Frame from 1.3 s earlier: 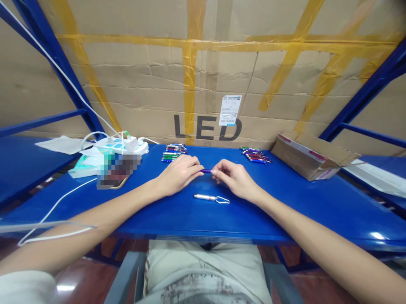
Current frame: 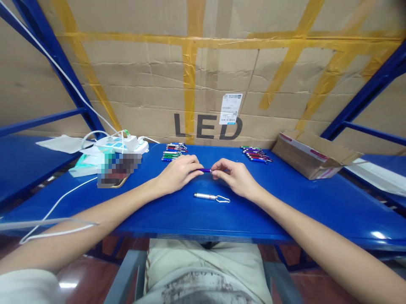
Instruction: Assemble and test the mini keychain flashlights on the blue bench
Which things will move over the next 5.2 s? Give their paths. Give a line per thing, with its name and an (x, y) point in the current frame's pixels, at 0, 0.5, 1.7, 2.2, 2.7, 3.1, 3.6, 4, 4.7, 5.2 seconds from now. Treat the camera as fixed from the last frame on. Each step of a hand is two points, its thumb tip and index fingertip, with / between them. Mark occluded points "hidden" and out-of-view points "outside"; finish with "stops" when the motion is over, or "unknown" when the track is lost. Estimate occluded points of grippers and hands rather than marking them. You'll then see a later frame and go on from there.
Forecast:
purple mini flashlight: (204, 170) (206, 172) (200, 164) (201, 165) (201, 165) (202, 165) (202, 163) (204, 167) (204, 165) (203, 162)
purple carabiner clip: hidden hidden (222, 166) (223, 168) (222, 170) (221, 171) (216, 169) (210, 170) (208, 170) (208, 181)
left hand: (203, 172)/(204, 171) (204, 172)/(204, 170) (201, 165)/(204, 165) (201, 166)/(204, 166) (202, 166)/(204, 165) (202, 166)/(204, 165) (202, 165)/(203, 166) (206, 169)/(206, 169) (208, 165)/(207, 167) (207, 163)/(207, 164)
right hand: (211, 171)/(213, 172) (210, 172)/(213, 176) (224, 167)/(222, 167) (225, 169)/(225, 168) (225, 172)/(225, 168) (220, 173)/(225, 172) (218, 169)/(214, 173) (210, 171)/(214, 170) (210, 174)/(210, 176) (210, 172)/(208, 176)

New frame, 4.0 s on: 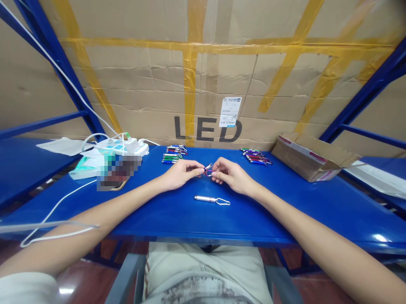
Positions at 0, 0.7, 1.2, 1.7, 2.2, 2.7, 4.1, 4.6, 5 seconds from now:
purple carabiner clip: (210, 172) (208, 172) (208, 183) (209, 182) (214, 174) (217, 169) (211, 172) stops
right hand: (210, 174)/(214, 173) (210, 177)/(211, 179) (210, 174)/(208, 178) (210, 184)/(214, 185) (213, 174)/(213, 176) (216, 170)/(211, 166) (212, 175)/(207, 178) (210, 177)/(209, 178) (210, 178)/(212, 182)

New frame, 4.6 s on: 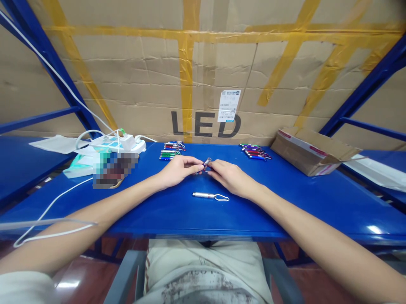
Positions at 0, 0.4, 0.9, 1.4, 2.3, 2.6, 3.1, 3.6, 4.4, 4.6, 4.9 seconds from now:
purple mini flashlight: (204, 165) (204, 166) (205, 166) (202, 167) (201, 161) (201, 160) (200, 169) (203, 182) stops
purple carabiner clip: (209, 168) (208, 169) (209, 168) (212, 163) (212, 162) (211, 162) (214, 170) (216, 182) (218, 185) stops
left hand: (207, 169)/(206, 167) (208, 169)/(207, 167) (207, 170)/(208, 166) (204, 171)/(206, 167) (202, 164)/(205, 162) (200, 162)/(204, 160) (200, 169)/(203, 167) (202, 181)/(203, 181) (205, 184)/(206, 183) (204, 180)/(207, 181) (203, 180)/(203, 181)
right hand: (209, 173)/(208, 174) (209, 174)/(210, 178) (209, 172)/(210, 179) (212, 165)/(212, 174) (213, 166)/(211, 173) (213, 167)/(209, 171) (217, 172)/(214, 170) (219, 180)/(221, 182) (220, 184)/(221, 185) (218, 180)/(218, 183) (214, 180)/(214, 183)

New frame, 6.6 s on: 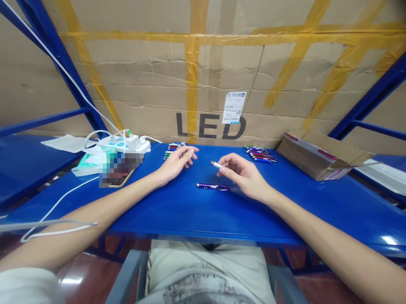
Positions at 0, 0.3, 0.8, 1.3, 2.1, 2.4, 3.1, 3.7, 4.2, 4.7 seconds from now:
silver keychain flashlight: (219, 166) (219, 169) (219, 172) (219, 172) (220, 171) (220, 171) (217, 173) (214, 181) (208, 176) (208, 176)
left hand: (196, 148)/(199, 152) (192, 143)/(198, 149) (183, 135)/(196, 146) (181, 135)/(197, 146) (180, 134)/(197, 146) (179, 134)/(197, 146) (202, 158)/(201, 162) (208, 184)/(204, 183) (201, 177)/(197, 176) (203, 177)/(197, 178)
right hand: (219, 168)/(218, 166) (219, 172)/(216, 171) (218, 176)/(215, 179) (218, 175)/(216, 179) (218, 174)/(216, 178) (219, 174)/(215, 178) (217, 176)/(209, 174) (212, 185)/(213, 182) (215, 179)/(215, 179) (217, 175)/(218, 178)

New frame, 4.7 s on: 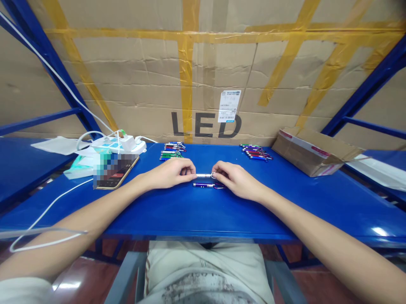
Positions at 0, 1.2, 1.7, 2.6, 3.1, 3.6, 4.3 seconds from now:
blue keychain flashlight: (166, 159) (166, 159) (166, 159) (171, 160) (181, 167) (194, 170) (200, 171)
left hand: (199, 176)/(194, 177) (196, 178)/(192, 178) (196, 178)/(191, 177) (171, 161)/(169, 160) (183, 168)/(182, 167) (194, 176)/(194, 170) (203, 179)/(205, 175)

